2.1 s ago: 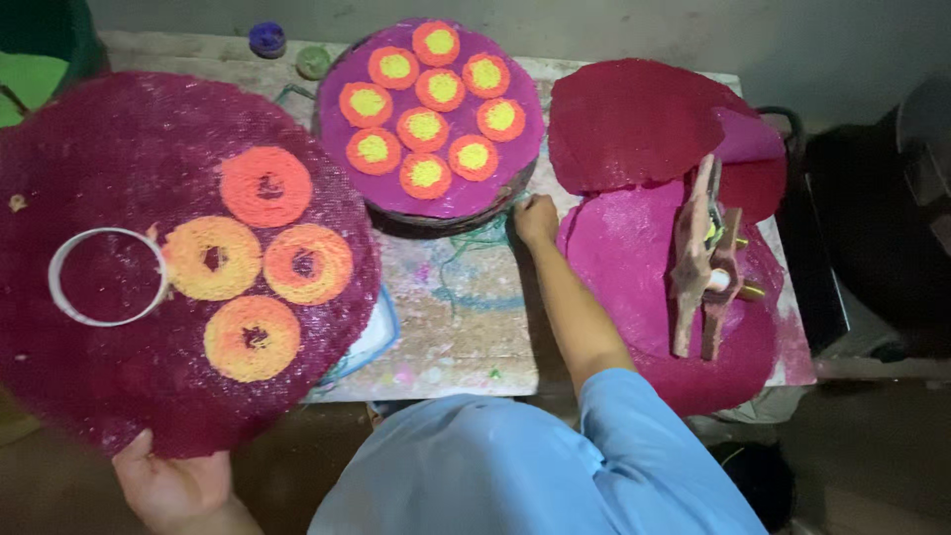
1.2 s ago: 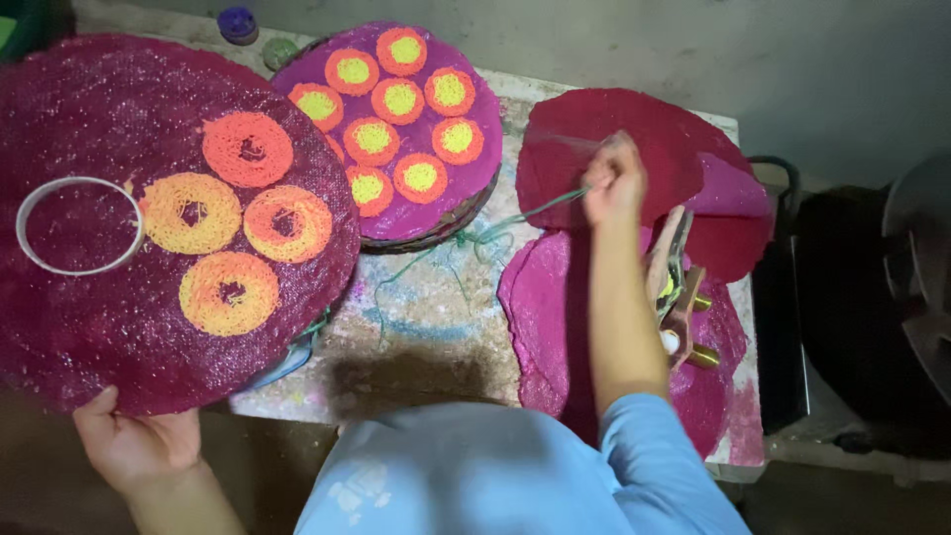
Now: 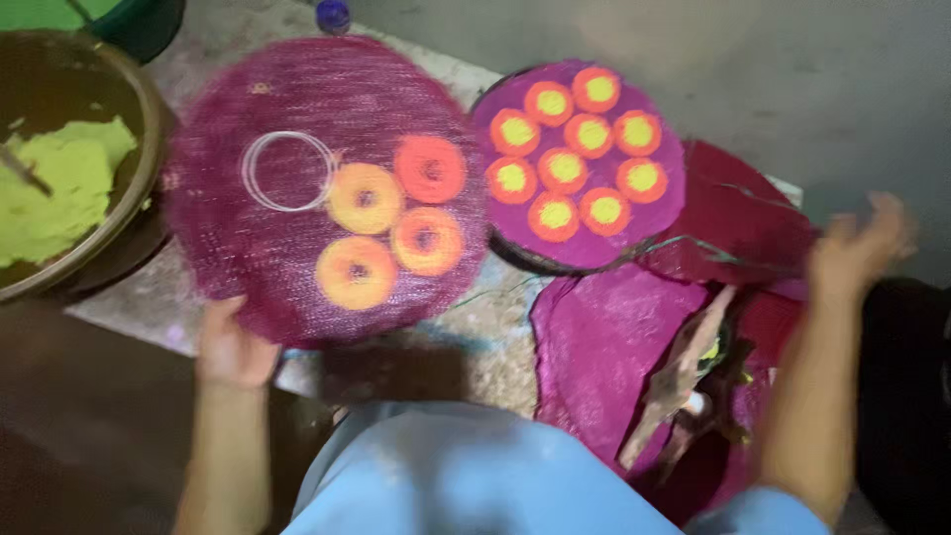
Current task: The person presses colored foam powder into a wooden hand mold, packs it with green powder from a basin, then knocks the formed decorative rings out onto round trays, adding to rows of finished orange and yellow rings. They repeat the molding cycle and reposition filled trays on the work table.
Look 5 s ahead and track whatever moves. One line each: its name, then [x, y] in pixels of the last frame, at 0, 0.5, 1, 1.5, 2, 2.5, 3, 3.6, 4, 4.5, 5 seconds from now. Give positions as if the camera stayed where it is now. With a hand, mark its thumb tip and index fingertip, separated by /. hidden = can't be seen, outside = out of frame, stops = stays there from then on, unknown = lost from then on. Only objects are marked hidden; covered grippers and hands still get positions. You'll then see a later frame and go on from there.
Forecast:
dark purple round mesh tray: [327, 190] [412, 254] [351, 274] [341, 269] [327, 267] stops
white plastic guide ring: [290, 171] [290, 171] [290, 171] [290, 171] [287, 247] [274, 308] stops
wooden press with white plunger and brass nozzle: [692, 412] [692, 412] [692, 412] [692, 412] [713, 403] [569, 370] [162, 314] [179, 274] [208, 273] [199, 277] [279, 259]
left hand: [238, 295]/[247, 252] [308, 306]/[324, 272] [246, 318]/[296, 301] [285, 342]/[270, 317] [319, 233]/[312, 230] [295, 301]/[286, 294] [115, 253]/[216, 191] [149, 226]/[179, 209] [204, 229]/[231, 217] [162, 212]/[192, 211] [226, 194]/[296, 197]
right hand: [853, 195]/[878, 173] [536, 318]/[545, 280] [468, 318]/[479, 288] [647, 394]/[763, 416] [681, 389]/[789, 410] [653, 450]/[637, 391] [397, 340]/[380, 371] [362, 289]/[394, 332] [362, 296]/[418, 346] [334, 300]/[375, 340] [391, 287]/[411, 311]

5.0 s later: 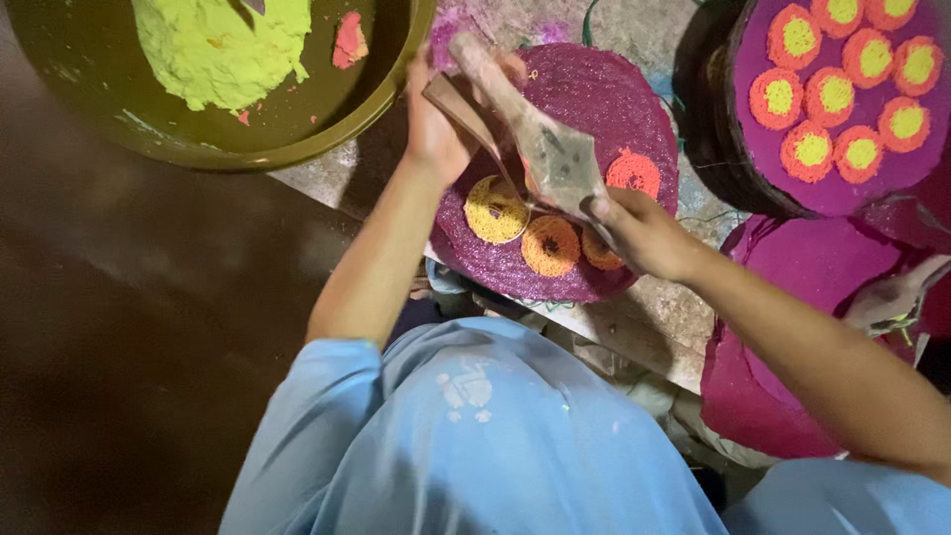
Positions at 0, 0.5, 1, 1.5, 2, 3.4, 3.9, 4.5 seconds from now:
white plastic guide ring: [496, 210] [495, 208] [503, 163] [492, 135] [502, 182] stops
wooden press with white plunger and brass nozzle: [550, 160] [629, 146] [741, 227] [753, 255] [709, 238] [520, 145] [558, 132] [689, 141]
left hand: [418, 58]/[494, 75] [492, 236]/[463, 156] [506, 213]/[470, 116] [473, 198]/[478, 161] [491, 200]/[485, 160] [397, 27]/[423, 59] [454, 40]/[507, 60] [490, 225]/[498, 126]
right hand: [593, 201]/[589, 226] [650, 223]/[605, 213] [730, 295]/[674, 260] [732, 323]/[678, 277] [691, 294]/[647, 267] [558, 171]/[572, 204] [594, 164]/[595, 183] [685, 210]/[641, 198]

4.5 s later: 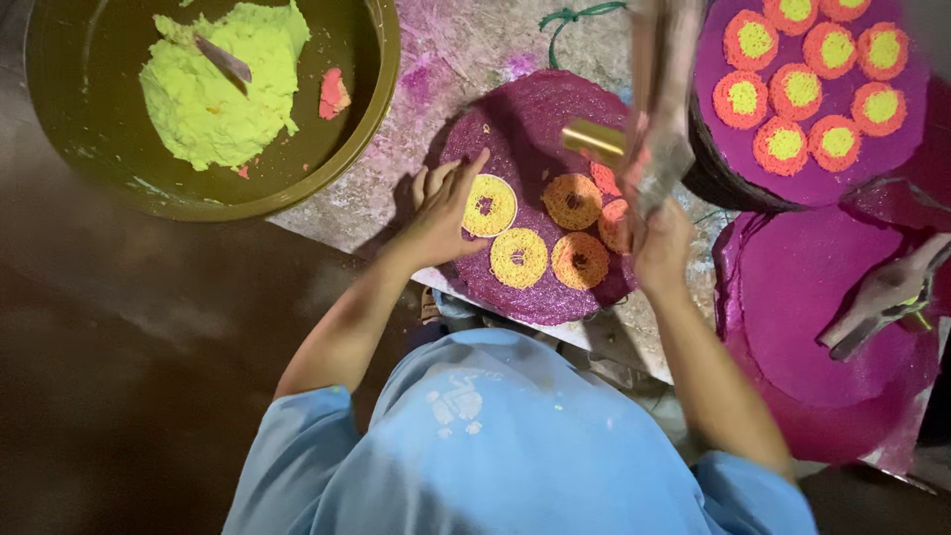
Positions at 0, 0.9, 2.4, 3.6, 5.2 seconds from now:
white plastic guide ring: [486, 205] [533, 140] stops
wooden press with white plunger and brass nozzle: [657, 149] [591, 436] [148, 104] [195, 111] [284, 78]
flat wooden spatula: [223, 61] [223, 61] [408, 80] [196, 64] [320, 92]
small orange-pink dough lump: [333, 94] [333, 94] [363, 104] outside [253, 94]
left hand: [485, 247]/[481, 154] [583, 428]/[572, 406] [205, 135]/[174, 106] [249, 128]/[232, 99] [274, 97]/[231, 28]
right hand: [668, 214]/[628, 208] [675, 458]/[679, 379] [443, 86]/[429, 76] [294, 69]/[252, 45] [322, 94]/[331, 100]

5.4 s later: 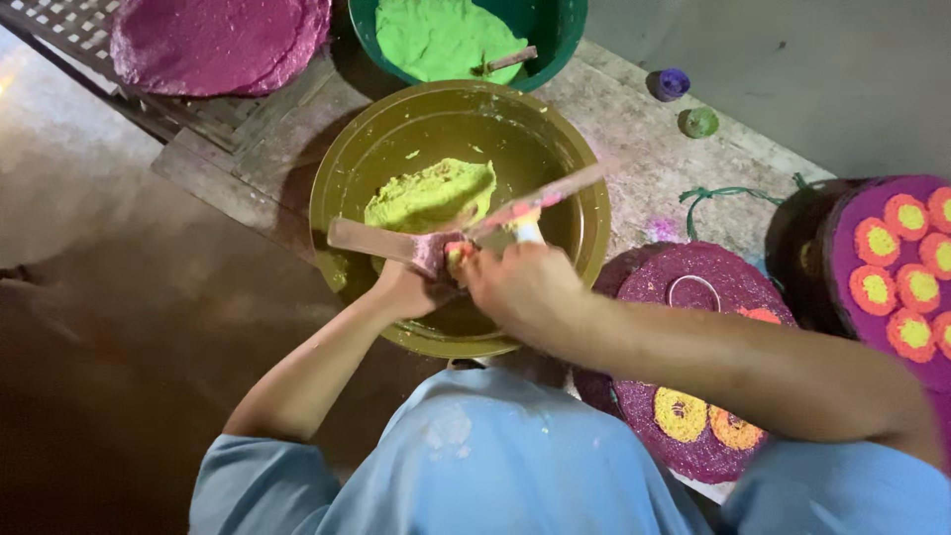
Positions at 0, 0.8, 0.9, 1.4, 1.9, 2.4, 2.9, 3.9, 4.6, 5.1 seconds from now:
dark purple round mesh tray: [706, 361] [706, 361] [706, 361] [706, 361] [706, 361] [706, 361] [649, 346] [658, 349] [679, 350] [679, 350]
white plastic guide ring: [694, 300] [694, 300] [694, 300] [694, 300] [694, 300] [694, 300] [694, 300] [630, 332] [659, 338] [659, 338]
wooden press with white plunger and brass nozzle: [453, 245] [376, 195] [393, 196] [396, 159] [634, 379] [687, 394] [859, 517] [850, 517] [718, 400] [723, 351]
flat wooden spatula: [473, 263] [483, 221] [482, 214] [480, 274] [479, 228] stops
small orange-pink dough lump: [458, 257] [379, 210] [406, 215] [370, 180] hidden hidden hidden hidden hidden hidden
left hand: [447, 222]/[471, 205] [425, 217]/[400, 169] [437, 214]/[401, 160] [416, 209]/[415, 190] [613, 397]/[610, 364] [663, 419]/[685, 397] [568, 306]/[566, 289] [594, 361]/[629, 288] [658, 286]/[736, 256] [640, 236]/[669, 223]
right hand: [502, 285]/[500, 272] [549, 259]/[535, 236] [507, 244]/[502, 225] [515, 284]/[500, 253] [730, 439]/[750, 403] [763, 495]/[760, 389] outside/[782, 514] outside/[764, 485] [782, 477]/[677, 468] [781, 400]/[714, 414]

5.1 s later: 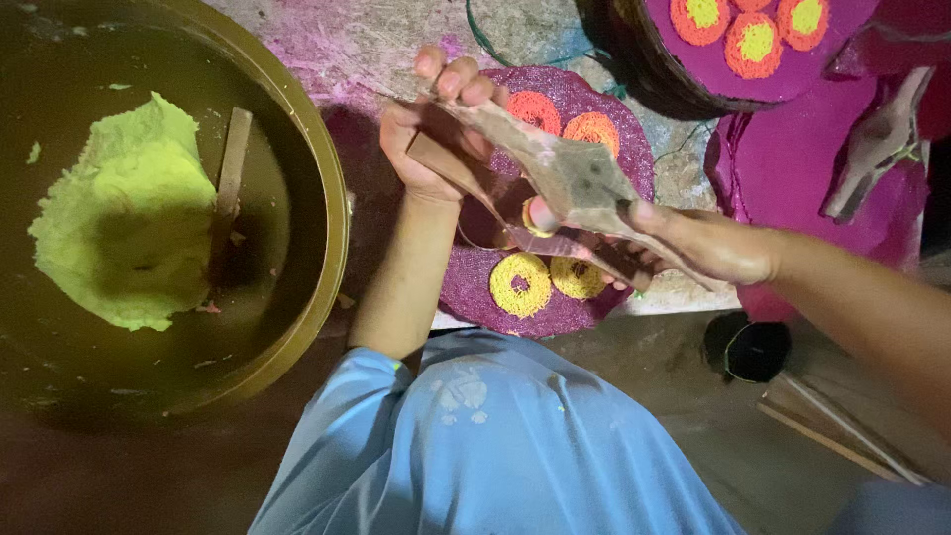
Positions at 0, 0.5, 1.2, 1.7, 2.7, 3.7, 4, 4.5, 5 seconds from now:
dark purple round mesh tray: [528, 201] [528, 201] [528, 201] [528, 201] [545, 202] [555, 209] stops
white plastic guide ring: [487, 218] [487, 218] [487, 218] [490, 213] [475, 201] [479, 212] stops
wooden press with white plunger and brass nozzle: [562, 190] [540, 194] [528, 201] [751, 226] [723, 258] [523, 195] [513, 177] [526, 188] [542, 167]
left hand: [398, 111]/[422, 72] [381, 101]/[412, 89] [382, 90]/[419, 86] [482, 257]/[489, 154] [460, 249]/[481, 225] [373, 102]/[407, 104] [358, 68]/[400, 84] [382, 85]/[416, 104] [418, 119]/[424, 116]
right hand: [638, 206]/[594, 237] [592, 214]/[576, 252] [584, 219]/[589, 264] [790, 279]/[686, 260] [739, 291]/[663, 252] [568, 190]/[570, 230] [554, 180]/[561, 200] [568, 181]/[583, 216] [574, 167]/[577, 193]

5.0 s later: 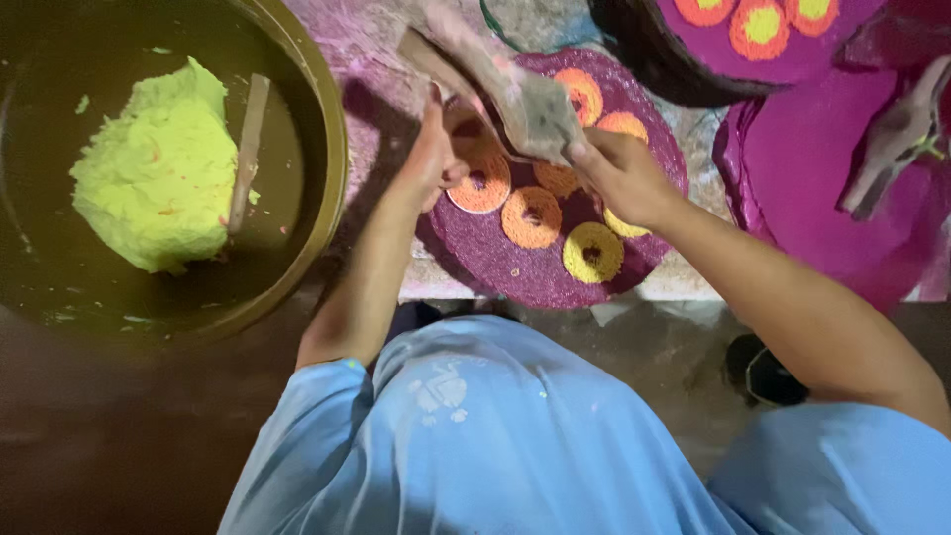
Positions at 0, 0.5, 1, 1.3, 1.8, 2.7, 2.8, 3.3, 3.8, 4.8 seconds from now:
white plastic guide ring: [477, 180] [474, 176] [359, 217] [367, 227] [388, 227] stops
wooden press with white plunger and brass nozzle: [530, 114] [777, 146] [729, 200] [721, 187] stops
wooden press with yellow dough and brass nozzle: [899, 134] [899, 134] [899, 134] [899, 134] [892, 161] [636, 224] [638, 218] [621, 124] [558, 68] [104, 13]
left hand: [432, 101]/[439, 102] [477, 217]/[460, 124] [371, 232]/[317, 190] [373, 239]/[333, 210] [561, 183]/[559, 117] [594, 102]/[590, 136] [613, 85]/[604, 119] outside/[548, 19] outside unknown
right hand: [575, 141]/[579, 172] [738, 214]/[709, 202] [673, 238]/[707, 250] [809, 163]/[904, 163] [869, 233]/[821, 230] [664, 266]/[656, 282] [666, 262]/[646, 270] [659, 164]/[649, 179] [589, 103]/[591, 110] [186, 40]/[235, 44]

